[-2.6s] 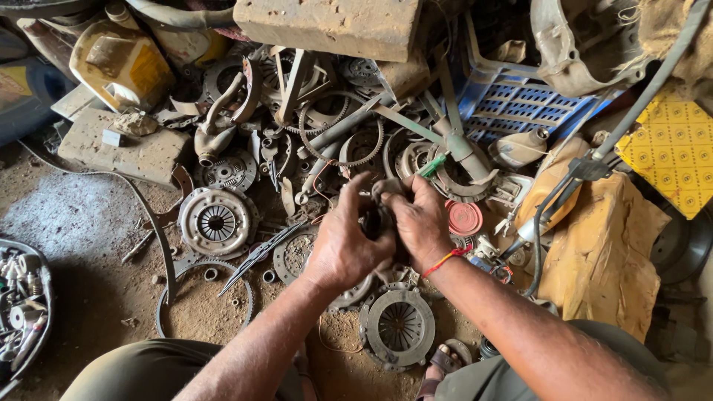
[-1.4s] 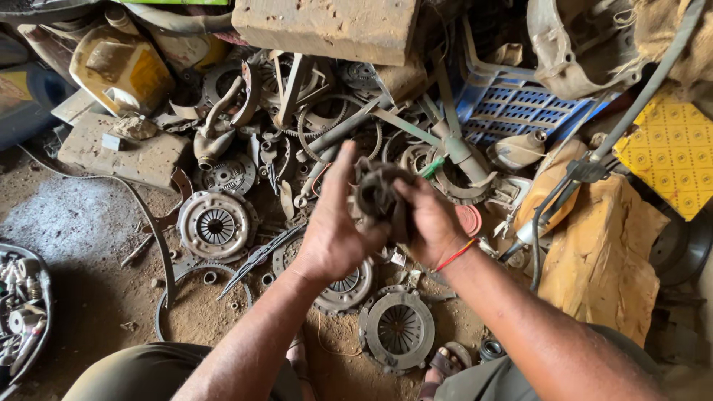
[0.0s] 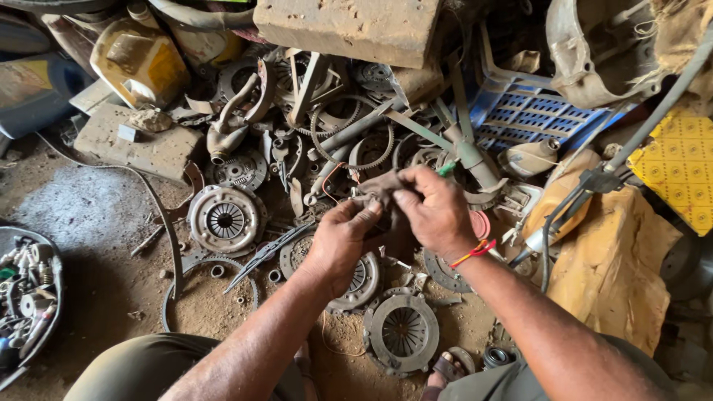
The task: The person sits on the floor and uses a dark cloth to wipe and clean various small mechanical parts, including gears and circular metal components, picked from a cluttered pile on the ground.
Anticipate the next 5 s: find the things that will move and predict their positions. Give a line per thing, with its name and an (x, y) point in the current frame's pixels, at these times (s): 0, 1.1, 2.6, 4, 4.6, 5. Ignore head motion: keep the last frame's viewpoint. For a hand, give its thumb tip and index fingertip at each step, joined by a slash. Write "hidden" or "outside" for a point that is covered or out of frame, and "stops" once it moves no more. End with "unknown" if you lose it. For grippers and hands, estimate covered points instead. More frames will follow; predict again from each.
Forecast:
small round metal release bearing: (372, 214) (375, 210) (366, 220) (364, 219) (356, 194) (357, 216)
dark brown cloth: (387, 195) (386, 197) (374, 209) (371, 201) (404, 193) (365, 207)
left hand: (375, 205)/(383, 208) (378, 214)/(376, 203) (351, 206)/(364, 204) (347, 198)/(370, 198) (328, 184)/(347, 169) (336, 188)/(362, 198)
right hand: (399, 192)/(396, 184) (400, 199)/(399, 190) (395, 212)/(374, 204) (387, 206)/(367, 197) (429, 172)/(418, 160) (368, 225)/(354, 207)

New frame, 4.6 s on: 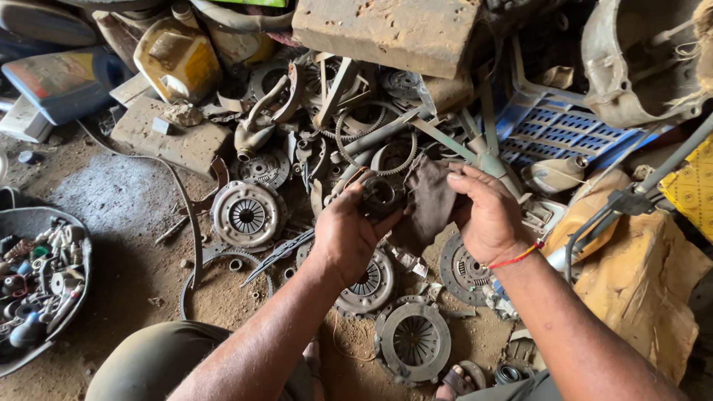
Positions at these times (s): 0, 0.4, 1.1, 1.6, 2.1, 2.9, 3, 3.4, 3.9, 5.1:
small round metal release bearing: (381, 196) (380, 218) (365, 203) (374, 217) (364, 200) (383, 202) (386, 205) (377, 201) (382, 200) (391, 218)
dark brown cloth: (429, 198) (392, 209) (400, 240) (393, 211) (395, 235) (434, 181) (436, 183) (438, 198) (433, 203) (400, 201)
left hand: (354, 185)/(374, 171) (362, 189)/(386, 201) (341, 176)/(366, 196) (360, 188)/(385, 209) (340, 172)/(365, 190) (365, 182)/(389, 178) (364, 182)/(389, 179) (357, 180)/(382, 182) (361, 186)/(380, 186) (381, 202)/(390, 194)
right hand: (456, 179)/(445, 166) (393, 227)/(381, 208) (403, 226)/(401, 207) (399, 226)/(395, 213) (424, 220)/(415, 214) (457, 178)/(450, 166) (464, 175)/(455, 162) (462, 177)/(452, 161) (457, 181)/(447, 167) (406, 209)/(401, 189)

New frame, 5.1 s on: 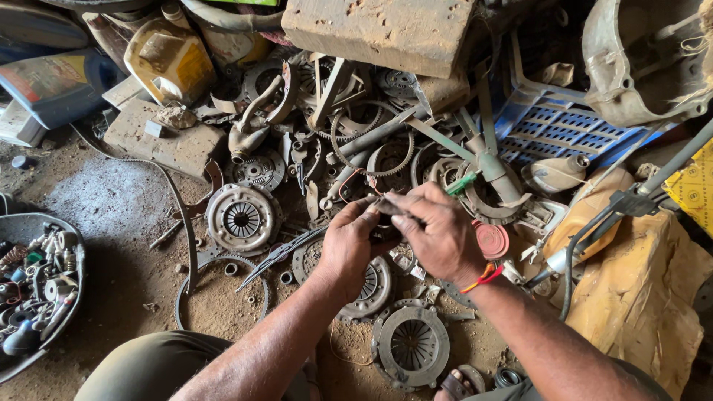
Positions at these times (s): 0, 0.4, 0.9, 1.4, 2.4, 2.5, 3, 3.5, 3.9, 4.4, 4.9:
small round metal release bearing: (382, 225) (367, 218) (371, 206) (381, 214) (390, 225) (393, 228) (383, 216) (379, 223) (406, 229) (387, 210) (390, 209)
dark brown cloth: (390, 208) (381, 224) (416, 215) (420, 212) (391, 201) (397, 204) (433, 197) (389, 201) (430, 194) (423, 200) (421, 202)
left hand: (372, 209)/(381, 200) (354, 201)/(363, 194) (347, 196)/(366, 186) (365, 206)/(374, 190) (381, 219)/(392, 207) (387, 221)/(398, 211) (364, 204)/(376, 198) (363, 209)/(378, 202) (394, 216)/(407, 218) (369, 200)/(386, 205) (376, 206)/(386, 195)
right hand: (397, 216)/(391, 196) (386, 236)/(379, 223) (438, 194)/(426, 182) (431, 197)/(435, 178) (401, 207)/(412, 201) (409, 201)/(418, 194) (458, 173)/(440, 161) (395, 217)/(405, 206) (430, 187)/(436, 178) (442, 183)/(428, 168) (432, 197)/(426, 184)

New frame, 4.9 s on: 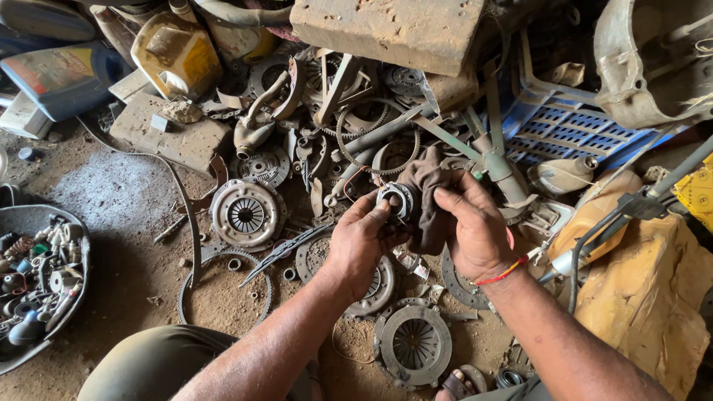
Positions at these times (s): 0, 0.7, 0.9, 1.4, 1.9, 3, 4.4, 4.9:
small round metal release bearing: (397, 205) (395, 208) (400, 210) (406, 213) (426, 222) (396, 195) (369, 162) (361, 164)
dark brown cloth: (429, 198) (421, 206) (424, 200) (431, 199) (441, 187) (393, 254) (390, 196) (382, 199)
left hand: (382, 202)/(392, 191) (389, 205)/(397, 196) (398, 207)/(398, 193) (406, 210)/(406, 196) (414, 218)/(421, 203) (382, 195)/(388, 180) (352, 160)/(358, 151) (343, 161)/(347, 150)
right hand: (439, 194)/(434, 181) (419, 216)/(422, 191) (425, 216)/(427, 191) (435, 214)/(439, 202) (460, 168)/(446, 157) (403, 239)/(390, 213) (409, 274)/(417, 277) (408, 262)/(411, 262)

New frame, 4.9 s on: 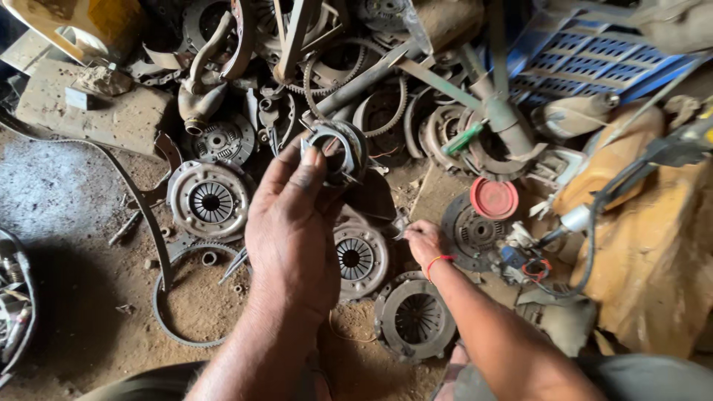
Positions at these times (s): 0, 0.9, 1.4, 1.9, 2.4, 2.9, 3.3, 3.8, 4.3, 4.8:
small round metal release bearing: (334, 153) (351, 182) (371, 188) (380, 196) (385, 203) (389, 196) (401, 208) (401, 203) (389, 199) (397, 205)
dark brown cloth: (368, 198) (377, 243) (383, 234) (391, 243) (396, 245) (398, 239) (406, 241) (406, 240) (396, 240) (403, 244)
thin tabbed metal clutch ring: (397, 226) (455, 189) (457, 204) (469, 188) (465, 186) (473, 191) (475, 181) (477, 183) (475, 197) (476, 186)
left hand: (307, 155)/(312, 134) (337, 175)/(347, 158) (358, 185)/(366, 169) (364, 193)/(373, 179) (376, 193)/(382, 181) (377, 194)/(382, 178) (391, 200)/(398, 182) (391, 196)/(401, 178) (376, 189)/(391, 172) (388, 200)/(397, 184)
right hand: (402, 232)/(405, 231) (491, 141)/(473, 158) (502, 154)/(491, 143) (530, 145)/(509, 125) (521, 143)/(501, 126) (531, 140)/(511, 127) (529, 133)/(505, 121) (538, 130)/(514, 122) (537, 146)/(512, 133) (529, 138)/(510, 125)

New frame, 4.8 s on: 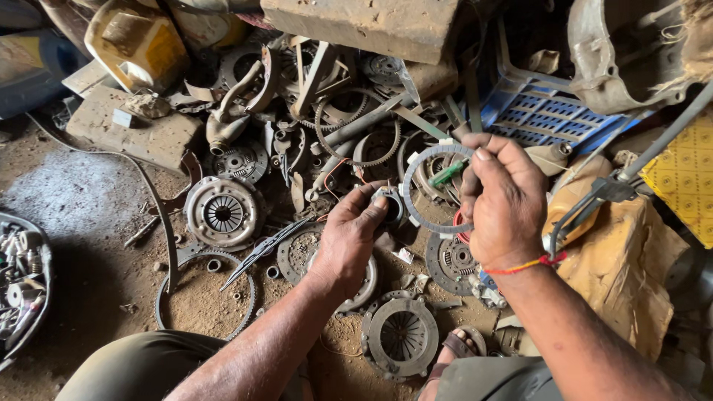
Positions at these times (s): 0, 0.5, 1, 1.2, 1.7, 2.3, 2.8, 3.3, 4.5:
small round metal release bearing: (387, 207) (398, 213) (382, 211) (382, 214) (374, 201) (373, 198) (370, 195) (373, 195) (365, 193)
thin tabbed metal clutch ring: (443, 188) (471, 168) (434, 200) (435, 202) (422, 191) (439, 140) (427, 155) (422, 153) (425, 170)
left hand: (379, 201)/(387, 192) (388, 200)/(397, 191) (382, 203)/(384, 187) (389, 207)/(393, 194) (371, 185)/(376, 174) (361, 182)/(368, 173) (356, 177)/(362, 171) (357, 179)/(362, 178) (347, 181)/(353, 175)
right hand: (478, 153)/(465, 144) (514, 137)/(503, 127) (459, 165)/(443, 157) (456, 168)/(439, 161) (430, 192)/(446, 136) (438, 177)/(448, 167) (425, 189)/(444, 172) (417, 192)/(437, 175) (408, 208)/(424, 205)

